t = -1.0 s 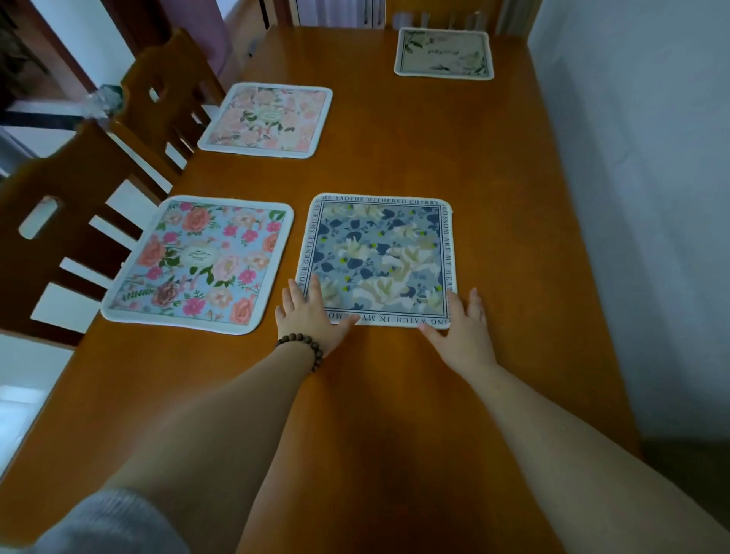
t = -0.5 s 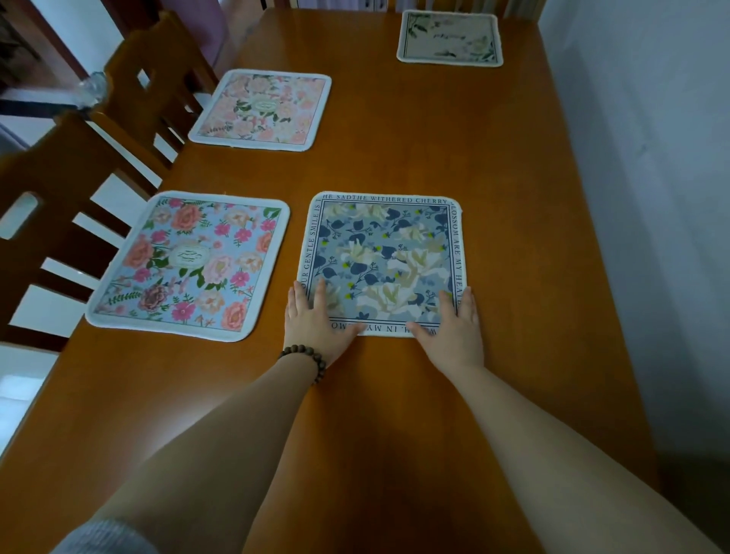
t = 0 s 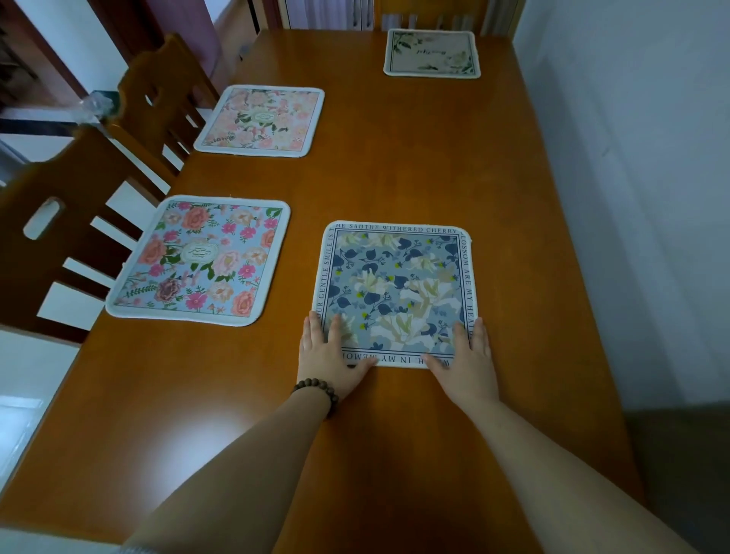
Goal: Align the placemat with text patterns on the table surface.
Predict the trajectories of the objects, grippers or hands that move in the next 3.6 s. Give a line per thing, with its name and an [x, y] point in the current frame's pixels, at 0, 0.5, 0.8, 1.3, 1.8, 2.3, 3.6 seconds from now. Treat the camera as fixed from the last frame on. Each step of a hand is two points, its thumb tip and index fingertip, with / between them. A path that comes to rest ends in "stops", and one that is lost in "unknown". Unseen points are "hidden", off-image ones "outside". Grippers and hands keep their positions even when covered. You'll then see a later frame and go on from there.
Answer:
blue floral placemat with text border: [396, 291] [405, 355] [407, 392] [420, 444] [427, 451] [437, 472] [436, 463]
left hand: [376, 354]/[334, 310] [379, 436]/[338, 373] [374, 484]/[337, 408] outside/[347, 468] outside/[354, 465] outside/[354, 474] outside/[351, 460]
right hand: [424, 350]/[459, 317] [437, 424]/[475, 382] [442, 473]/[479, 423] [462, 539]/[494, 474] outside/[511, 483] outside/[527, 497] outside/[519, 490]

